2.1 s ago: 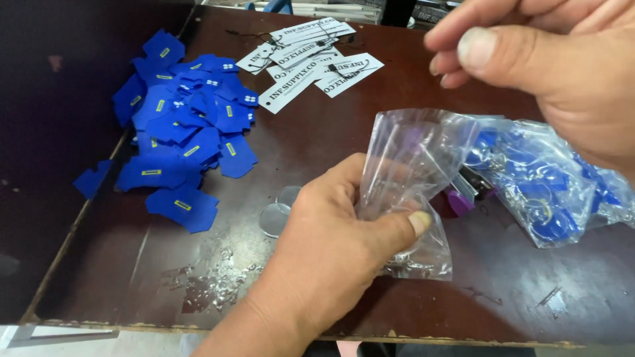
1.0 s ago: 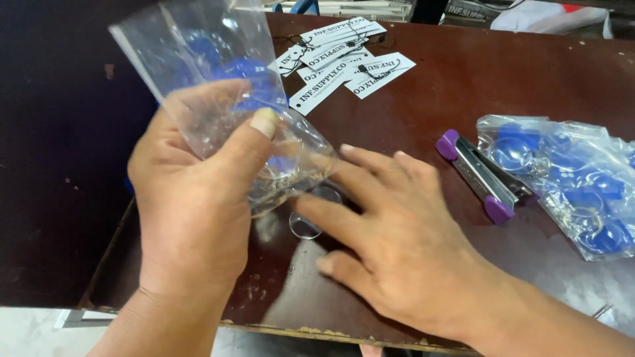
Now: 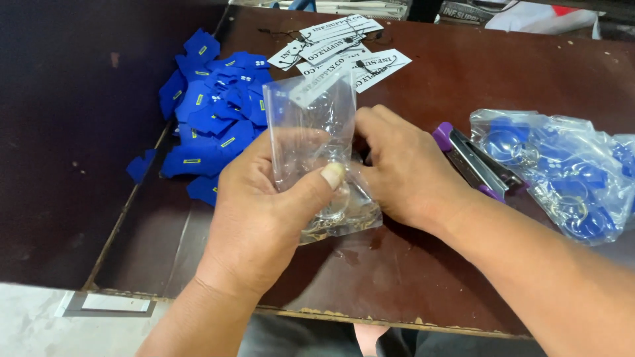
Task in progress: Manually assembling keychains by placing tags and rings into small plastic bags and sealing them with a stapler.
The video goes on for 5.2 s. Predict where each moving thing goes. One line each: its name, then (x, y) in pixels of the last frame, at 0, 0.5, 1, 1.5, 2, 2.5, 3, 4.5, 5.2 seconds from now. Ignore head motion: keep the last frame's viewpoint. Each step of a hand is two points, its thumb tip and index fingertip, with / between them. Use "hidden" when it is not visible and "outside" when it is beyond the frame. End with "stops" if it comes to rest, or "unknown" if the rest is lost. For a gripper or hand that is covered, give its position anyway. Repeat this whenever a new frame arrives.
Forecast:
clear plastic bag: (317, 154) (336, 164) (354, 177) (347, 166) (340, 163) (362, 182) (350, 172) (411, 186) (411, 196)
clear round disc: (362, 146) (391, 110) (375, 121) (361, 172) hidden hidden hidden hidden hidden
blue shirt-shaped tag: hidden hidden hidden hidden hidden hidden (270, 109) (532, 102) (482, 109)
left hand: (336, 172)/(326, 143) (355, 187)/(341, 160) (362, 197)/(351, 175) (358, 189)/(348, 178) (353, 184)/(348, 163) (350, 211)/(342, 191) (350, 204)/(338, 186) (408, 174)/(387, 200) (425, 211)/(390, 214)
right hand: (329, 162)/(346, 153) (387, 104)/(402, 96) (374, 116)/(375, 95) (374, 122)/(361, 126) (378, 53)/(360, 56) (303, 92)/(287, 75) (279, 97)/(279, 85) (547, 101)/(561, 93) (498, 96)/(510, 84)

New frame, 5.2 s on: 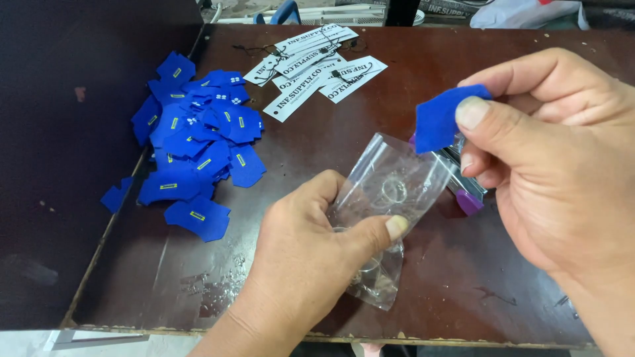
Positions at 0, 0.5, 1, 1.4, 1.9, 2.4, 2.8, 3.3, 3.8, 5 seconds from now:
clear plastic bag: (385, 208) (383, 216) (377, 218) (383, 198) (393, 180) (385, 156) (400, 169) (359, 183) (291, 187) (261, 162)
blue shirt-shaped tag: (446, 117) (433, 147) (402, 199) (405, 167) (367, 195) (367, 179) (386, 207) (337, 220) (264, 219) (257, 207)
left hand: (399, 223)/(364, 228) (391, 216)/(359, 225) (386, 212)/(354, 225) (386, 231)/(363, 220) (398, 222)/(393, 206) (388, 212)/(381, 201) (424, 227)/(408, 188) (382, 220)/(372, 199) (299, 209)/(282, 192) (261, 219)/(266, 159)
right hand: (460, 103)/(471, 90) (443, 132)/(447, 117) (420, 154)/(397, 165) (413, 140)/(406, 146) (413, 122)/(410, 99) (411, 114)/(412, 92) (418, 129)/(405, 76) (392, 78)/(376, 49) (288, 141)/(271, 127) (247, 102)/(238, 90)

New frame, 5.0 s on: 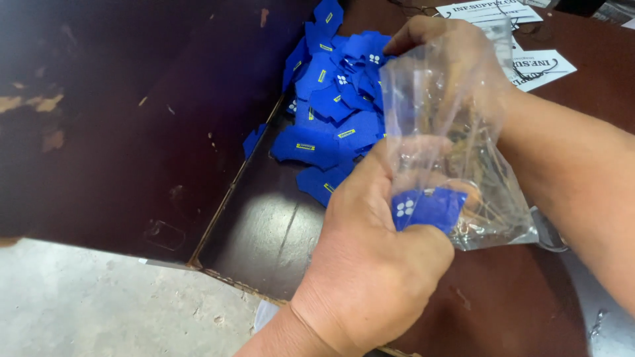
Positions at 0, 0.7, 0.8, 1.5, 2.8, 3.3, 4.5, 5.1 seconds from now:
clear plastic bag: (451, 159) (463, 155) (465, 155) (456, 168) outside outside outside outside
blue shirt-shaped tag: (427, 210) (428, 209) (429, 209) (417, 212) (589, 258) (599, 268) hidden outside
blue shirt-shaped tag: hidden hidden hidden (573, 83) outside outside outside outside
left hand: (435, 228)/(452, 155) (461, 212)/(467, 175) (461, 212)/(465, 181) (470, 214)/(469, 169) outside outside outside outside
right hand: (395, 71)/(387, 53) (412, 121)/(420, 90) (419, 121)/(435, 90) (586, 93)/(603, 68) outside outside outside outside

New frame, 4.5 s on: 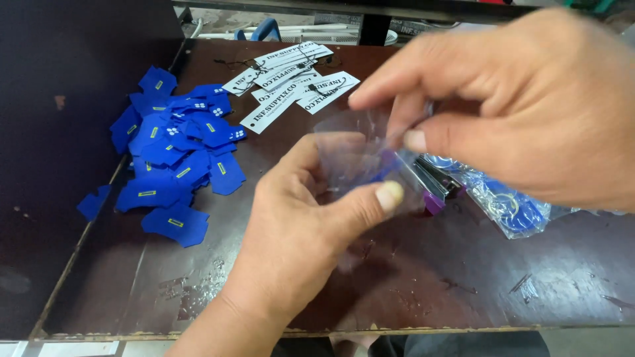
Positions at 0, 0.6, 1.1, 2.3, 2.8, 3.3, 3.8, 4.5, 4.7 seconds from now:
clear plastic bag: (367, 164) (378, 178) (384, 172) (383, 188) (396, 202) (387, 218) (387, 212) (433, 281) (462, 275)
blue shirt-shaped tag: hidden (366, 215) (363, 212) (367, 231) (395, 236) (390, 239) (389, 236) hidden hidden
blue shirt-shaped tag: (382, 167) (391, 180) (389, 188) (400, 200) (410, 201) hidden hidden (441, 284) (469, 274)
left hand: (390, 191)/(373, 154) (368, 141)/(393, 162) (371, 139)/(375, 176) (362, 140)/(401, 163) (384, 174)/(389, 190) (362, 150)/(382, 185) (388, 190)/(400, 185) (430, 225)/(420, 218) (441, 208)/(442, 193)
right hand: (394, 112)/(377, 60) (433, 129)/(398, 118) (417, 167)/(404, 162) (419, 180)/(393, 168) (418, 181)/(412, 161) (415, 202)/(409, 173) (428, 191)/(415, 150) (432, 202)/(420, 201) (464, 194)/(454, 175)

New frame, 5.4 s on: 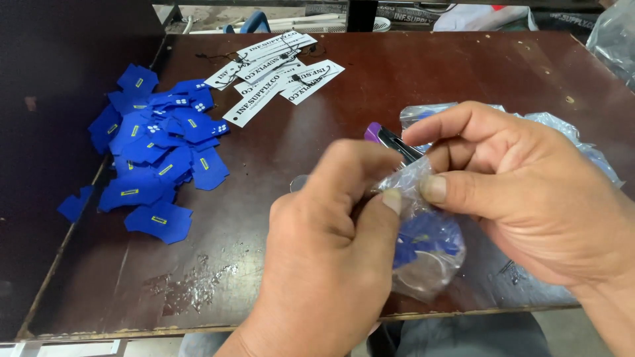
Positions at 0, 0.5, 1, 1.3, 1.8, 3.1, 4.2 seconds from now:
clear plastic bag: (422, 228) (436, 249) (406, 242) (392, 222) (376, 207) (359, 216) (446, 205)
blue shirt-shaped tag: hidden (407, 260) (390, 241) (375, 228) (360, 221) (342, 227) hidden
blue shirt-shaped tag: (427, 240) (441, 237) (424, 221) (397, 211) (376, 198) (365, 201) hidden
purple and metal stapler: (393, 145) (393, 145) (393, 145) (393, 145) (393, 145) (482, 93) (505, 107)
left hand: (392, 198)/(394, 176) (397, 176)/(402, 187) (386, 175)/(387, 187) (373, 177)/(368, 167) (347, 172)/(347, 188) (332, 184)/(333, 194) (439, 171)/(431, 190)
right hand: (425, 186)/(406, 140) (419, 176)/(411, 175) (427, 173)/(398, 177) (380, 179)/(373, 171) (380, 159)/(377, 148) (470, 67)/(484, 104) (525, 56)/(483, 92)

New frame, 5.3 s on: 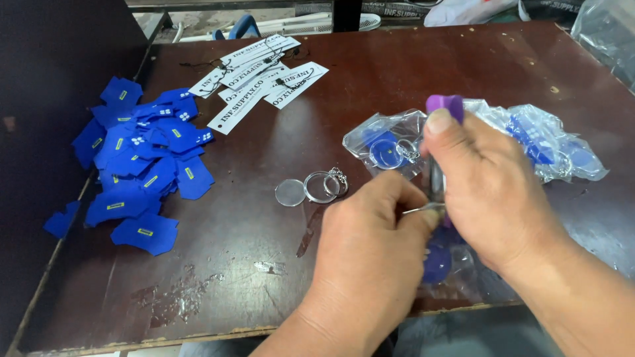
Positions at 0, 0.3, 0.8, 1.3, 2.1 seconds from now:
clear plastic bag: (442, 258) (378, 195) (414, 200) (441, 183) (469, 191)
blue shirt-shaped tag: hidden (366, 208) hidden hidden (460, 183)
purple and metal stapler: (442, 159) (427, 170) (408, 209) stops
round keychain frame with metal ring: (325, 184) (325, 184) (325, 184) (325, 184) (341, 185)
left hand: (428, 214)/(422, 220) (347, 168)/(344, 168) (391, 180)/(392, 157) (270, 178)/(270, 169) (356, 208)/(343, 181)
right hand: (439, 104)/(428, 163) (420, 148)/(407, 169) (412, 163)/(402, 151) (426, 132)/(415, 106) (498, 144)/(493, 111)

